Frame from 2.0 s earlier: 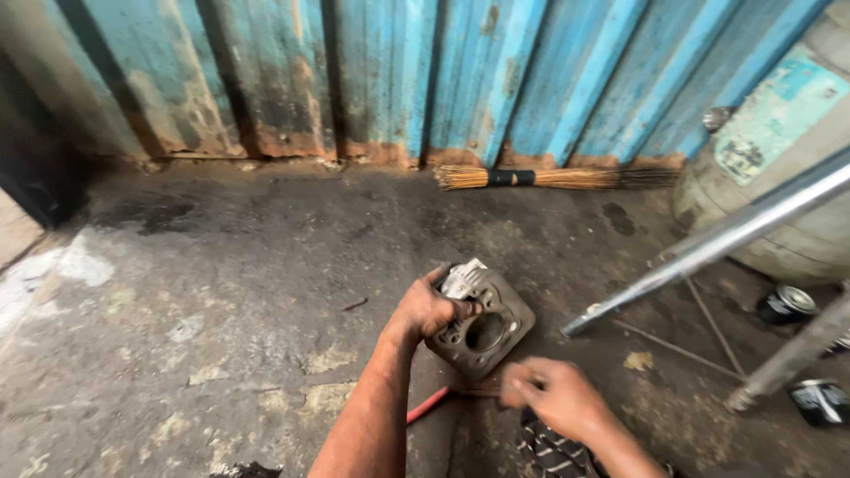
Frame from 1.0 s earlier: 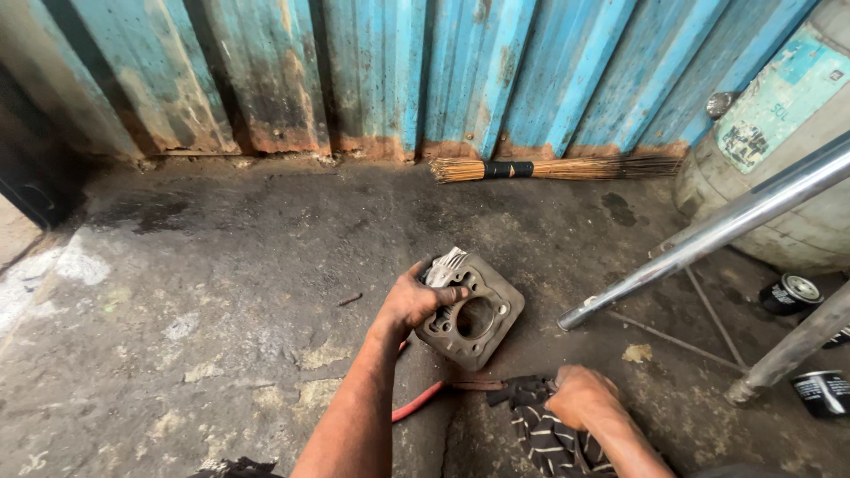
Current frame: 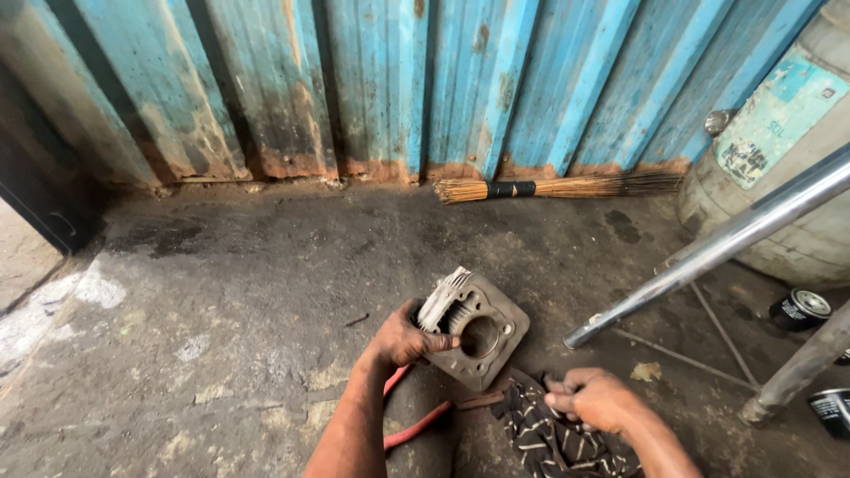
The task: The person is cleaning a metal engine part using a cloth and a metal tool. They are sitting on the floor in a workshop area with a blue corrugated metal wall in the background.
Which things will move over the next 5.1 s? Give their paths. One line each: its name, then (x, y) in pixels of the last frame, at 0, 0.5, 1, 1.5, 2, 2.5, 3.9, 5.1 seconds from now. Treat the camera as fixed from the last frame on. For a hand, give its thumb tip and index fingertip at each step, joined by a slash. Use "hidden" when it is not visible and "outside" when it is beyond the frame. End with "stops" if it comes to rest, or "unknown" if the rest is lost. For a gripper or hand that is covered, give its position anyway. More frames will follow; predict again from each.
finned metal engine cylinder: (474, 328) (489, 328) (501, 334) (498, 329) (496, 331) (497, 331) stops
left hand: (456, 341)/(433, 304) (482, 332)/(457, 286) (489, 327)/(472, 279) (486, 323)/(467, 282) (487, 324)/(468, 282) (487, 325)/(468, 285) (493, 323)/(473, 284) (495, 324)/(473, 283)
right hand: (549, 401)/(572, 408) (567, 353)/(551, 337) (542, 363)/(543, 364) (479, 374)/(482, 350) (483, 385)/(484, 355) (490, 363)/(485, 365) (562, 390)/(567, 389) (540, 423)/(553, 414)

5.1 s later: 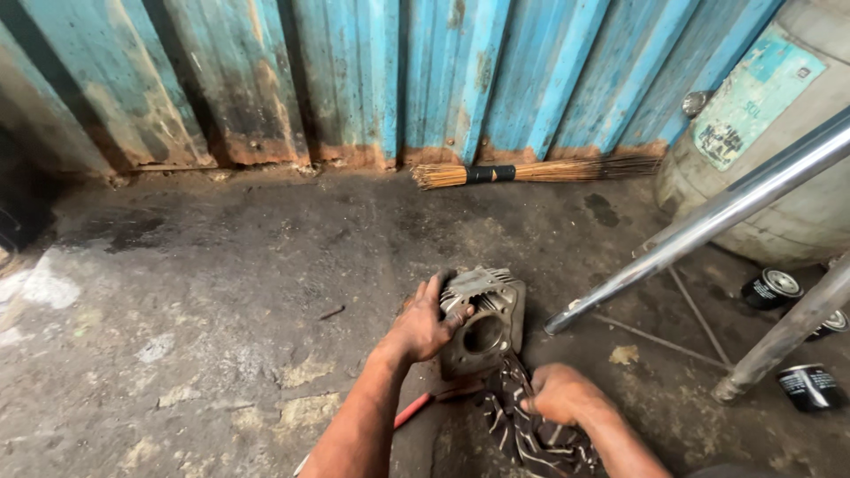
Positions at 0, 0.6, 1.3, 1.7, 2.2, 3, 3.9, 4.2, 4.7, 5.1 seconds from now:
left hand: (474, 312)/(451, 270) (477, 311)/(454, 270) (473, 308)/(451, 268) (474, 309)/(451, 268) (470, 311)/(447, 271) (479, 310)/(453, 269) (478, 312)/(452, 271) (483, 327)/(443, 267) (469, 352)/(440, 278) (476, 348)/(442, 275)
right hand: (522, 408)/(535, 397) (507, 344)/(500, 341) (522, 340)/(512, 323) (507, 346)/(496, 332) (493, 392)/(484, 341) (517, 402)/(508, 345) (484, 379)/(493, 324) (498, 343)/(484, 337) (514, 341)/(507, 330) (489, 354)/(490, 342)

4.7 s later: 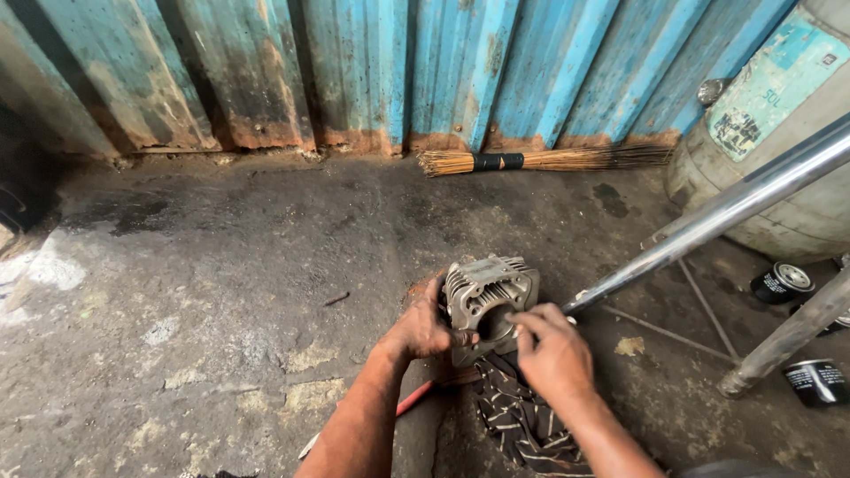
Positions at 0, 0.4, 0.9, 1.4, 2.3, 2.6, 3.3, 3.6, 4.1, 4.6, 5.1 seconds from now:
finned metal engine cylinder: (490, 304) (493, 306) (479, 312) (481, 312) (482, 315) (484, 313) (482, 312) (481, 313) (481, 319) (477, 316) (480, 299)
dark striped cloth: (526, 417) (526, 417) (526, 417) (526, 417) (526, 417) (526, 417) (526, 417) (526, 417) (526, 417) (526, 417) (479, 343)
small brown sandpaper piece: hidden hidden hidden (497, 316) (481, 344) (483, 340) (483, 338) (483, 338) (521, 353) (561, 370) (602, 386)
left hand: (474, 344)/(446, 268) (481, 340)/(448, 266) (478, 313)/(443, 271) (476, 317)/(443, 273) (468, 317)/(449, 272) (475, 321)/(452, 272) (474, 317)/(453, 271) (467, 319)/(445, 276) (470, 320)/(452, 275) (470, 317)/(451, 272) (473, 313)/(451, 269)
right hand: (520, 333)/(513, 322) (494, 346)/(495, 334) (507, 333)/(499, 320) (526, 339)/(492, 310) (502, 402)/(491, 336) (499, 393)/(489, 334) (495, 381)/(486, 337) (517, 401)/(498, 340) (551, 366)/(541, 352) (548, 417)/(546, 413) (446, 394)/(483, 356)

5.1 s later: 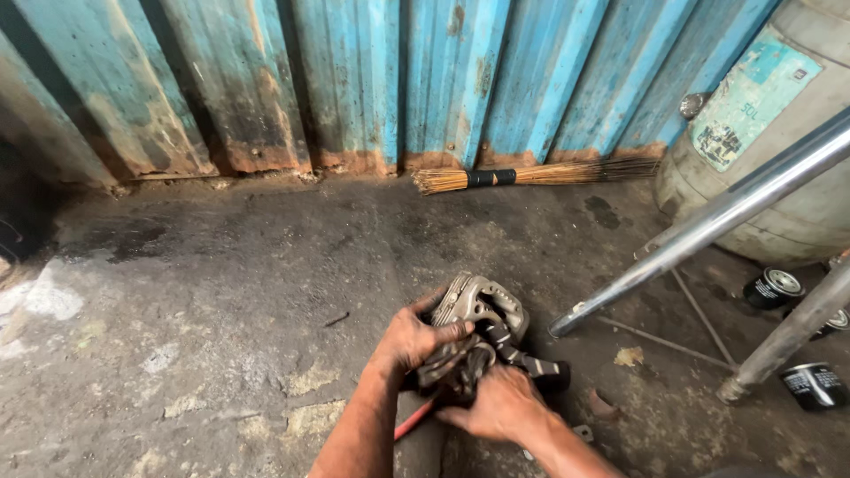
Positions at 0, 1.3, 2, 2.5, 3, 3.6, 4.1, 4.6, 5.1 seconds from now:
finned metal engine cylinder: (478, 319) (475, 345) (480, 333) (476, 331) (476, 335) (484, 331) (484, 334) (479, 338) (486, 327)
dark striped cloth: (478, 364) (487, 301) (512, 350) (505, 352) (523, 305) (491, 465) (499, 445) stops
flat metal scraper blade: (579, 434) (579, 434) (579, 434) (579, 434) (579, 434) (579, 434) (579, 434) (583, 402) (586, 372)
left hand: (471, 333)/(449, 290) (469, 327)/(450, 306) (474, 325)/(444, 297) (471, 333)/(444, 299) (479, 323)/(446, 294) (473, 320)/(445, 291) (473, 352)/(425, 307) (474, 366)/(439, 322) (487, 370)/(443, 315)
right hand: (448, 416)/(484, 375) (486, 307)/(493, 295) (500, 357)/(516, 343) (467, 398)/(475, 365) (528, 368)/(495, 339) (557, 446)/(553, 421) (605, 401)/(581, 362) (578, 423)/(575, 412) (586, 387)/(573, 358)

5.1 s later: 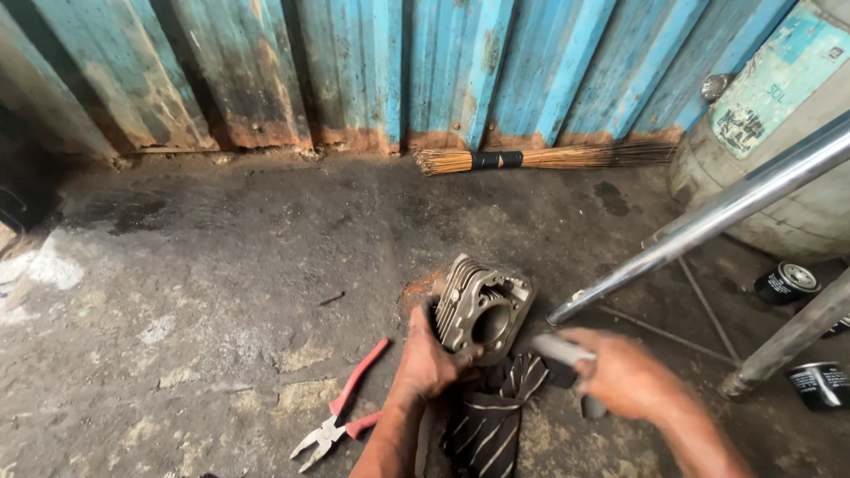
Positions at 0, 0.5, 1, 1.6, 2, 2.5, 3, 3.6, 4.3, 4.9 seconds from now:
dark striped cloth: (491, 418) (491, 418) (491, 418) (491, 418) (491, 418) (491, 418) (491, 418) (491, 418) (491, 418) (475, 369)
flat metal scraper blade: (562, 351) (515, 356) (484, 352) (497, 344) (505, 364) (498, 334) (506, 332) (517, 335) (552, 414) (552, 414)
left hand: (482, 353)/(440, 296) (480, 361)/(431, 301) (482, 364)/(429, 302) (479, 364)/(427, 304) (487, 366)/(428, 305) (483, 361)/(427, 315) (478, 361)/(427, 313) (478, 361)/(432, 316) (484, 345)/(431, 301) (472, 288)/(445, 254)
right hand: (581, 375)/(571, 345) (526, 363)/(523, 351) (501, 364)/(503, 357) (510, 356)/(511, 351) (512, 364)/(520, 367) (514, 349)/(519, 351) (513, 345)/(515, 356) (522, 341)/(515, 359) (533, 362)/(554, 357) (476, 313)/(486, 305)

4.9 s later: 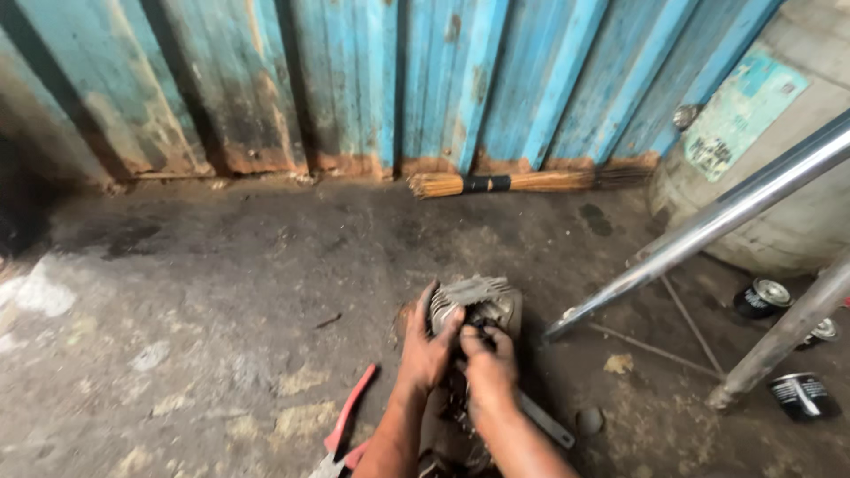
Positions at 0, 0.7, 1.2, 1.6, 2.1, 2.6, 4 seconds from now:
dark striped cloth: (467, 385) (471, 401) (485, 416) (483, 399) (479, 394) (492, 419) (499, 443)
left hand: (462, 306)/(435, 274) (462, 309)/(432, 281) (464, 313)/(434, 281) (466, 316)/(435, 284) (464, 313)/(435, 282) (462, 312)/(433, 279) (441, 295)/(431, 295)
right hand: (466, 330)/(475, 322) (486, 341)/(491, 328) (526, 345)/(532, 354) (504, 327)/(520, 337) (501, 299)/(512, 308) (529, 338)/(541, 345) (506, 310)/(515, 311)

